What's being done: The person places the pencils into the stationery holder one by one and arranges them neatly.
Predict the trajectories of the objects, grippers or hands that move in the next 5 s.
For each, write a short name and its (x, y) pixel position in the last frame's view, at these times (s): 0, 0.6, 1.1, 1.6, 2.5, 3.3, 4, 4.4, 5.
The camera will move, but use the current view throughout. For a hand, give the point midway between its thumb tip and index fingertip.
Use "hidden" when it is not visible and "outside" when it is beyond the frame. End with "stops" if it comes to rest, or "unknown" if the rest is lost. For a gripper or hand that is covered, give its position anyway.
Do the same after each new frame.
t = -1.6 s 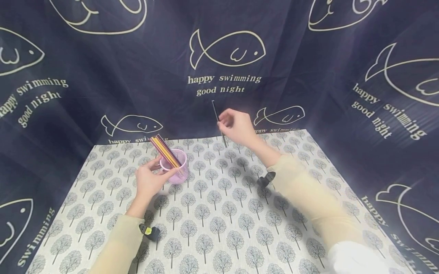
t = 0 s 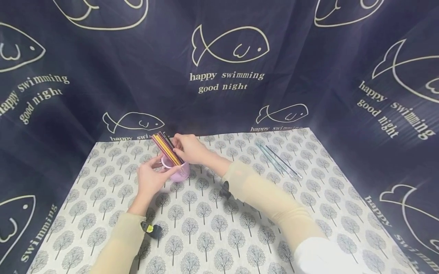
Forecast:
teal green pencil: (271, 159) (271, 159) (271, 159) (271, 159) (271, 159) (272, 159) (268, 154) (252, 133) (218, 119)
right hand: (177, 147) (179, 143) (204, 126) (237, 120) (268, 136) (272, 154) (271, 148) (258, 132) (222, 121)

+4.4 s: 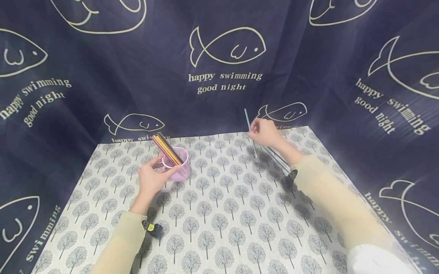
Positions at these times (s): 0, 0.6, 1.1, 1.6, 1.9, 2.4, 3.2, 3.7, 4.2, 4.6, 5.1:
teal green pencil: (250, 132) (216, 118) (190, 124) (178, 140) (174, 146) (173, 150) (171, 149) (171, 150) hidden hidden hidden
right hand: (256, 131) (220, 120) (194, 125) (182, 141) (180, 148) (177, 154) (178, 152) (206, 137) (241, 131) (264, 136) (277, 153)

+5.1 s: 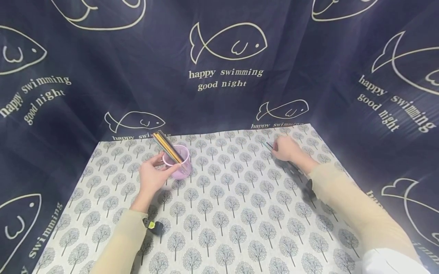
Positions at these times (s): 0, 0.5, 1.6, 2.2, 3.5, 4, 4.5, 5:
teal blue pencil: (281, 158) (280, 158) (223, 123) (191, 123) (169, 148) (167, 150) stops
right hand: (278, 151) (277, 153) (228, 123) (196, 123) (177, 149) (176, 147) (212, 129) (257, 126)

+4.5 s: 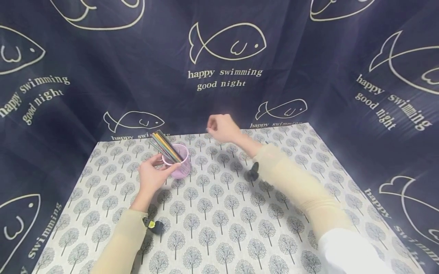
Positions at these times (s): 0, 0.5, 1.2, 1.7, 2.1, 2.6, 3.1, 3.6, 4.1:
dark blue pencil: (284, 157) (284, 157) (284, 157) (284, 157) (275, 147) (242, 126) (202, 119) (181, 141) (177, 145)
right hand: (212, 129) (256, 126) (278, 145) (284, 151) (276, 141) (245, 119) (208, 117) (185, 137) (181, 144)

